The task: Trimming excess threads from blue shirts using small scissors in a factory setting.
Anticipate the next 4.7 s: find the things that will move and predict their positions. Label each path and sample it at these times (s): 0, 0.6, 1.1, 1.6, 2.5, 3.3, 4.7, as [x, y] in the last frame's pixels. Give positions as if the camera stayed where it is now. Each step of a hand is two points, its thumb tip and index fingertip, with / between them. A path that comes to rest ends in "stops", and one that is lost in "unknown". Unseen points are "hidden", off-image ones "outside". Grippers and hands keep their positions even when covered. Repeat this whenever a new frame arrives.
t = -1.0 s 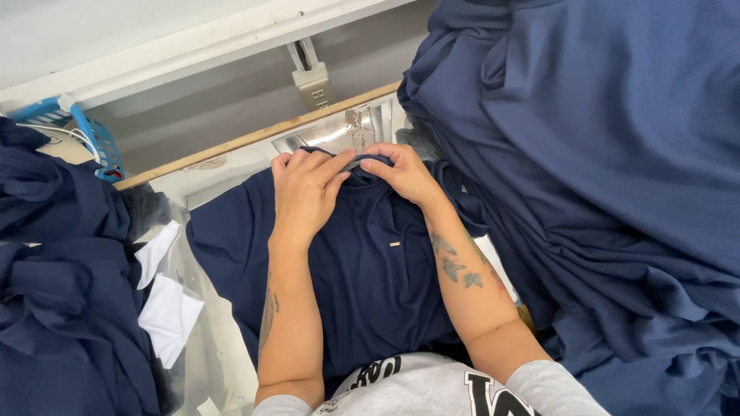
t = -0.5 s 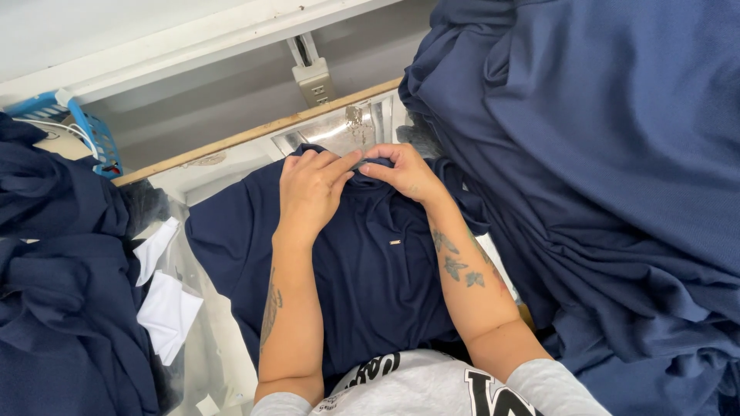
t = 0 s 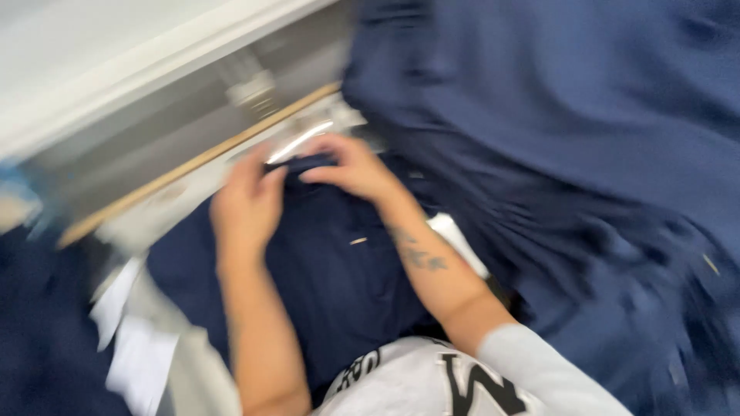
navy blue T-shirt: [324, 266] [329, 311] [357, 299] [357, 293] [360, 303] stops
small dark thread scissors: hidden hidden hidden [316, 257] [319, 279] [312, 277] [314, 275]
left hand: [284, 179]/[272, 158] [277, 235]/[290, 201] [329, 238]/[325, 225] [346, 256]/[338, 251] [354, 275]/[344, 268] [348, 268]/[341, 262] [351, 269]/[345, 263]
right hand: [303, 180]/[307, 157] [350, 300]/[342, 251] [348, 255]/[349, 249] [358, 253]/[356, 256] [361, 254]/[359, 252] [360, 273]/[354, 270] [362, 271]/[356, 273]

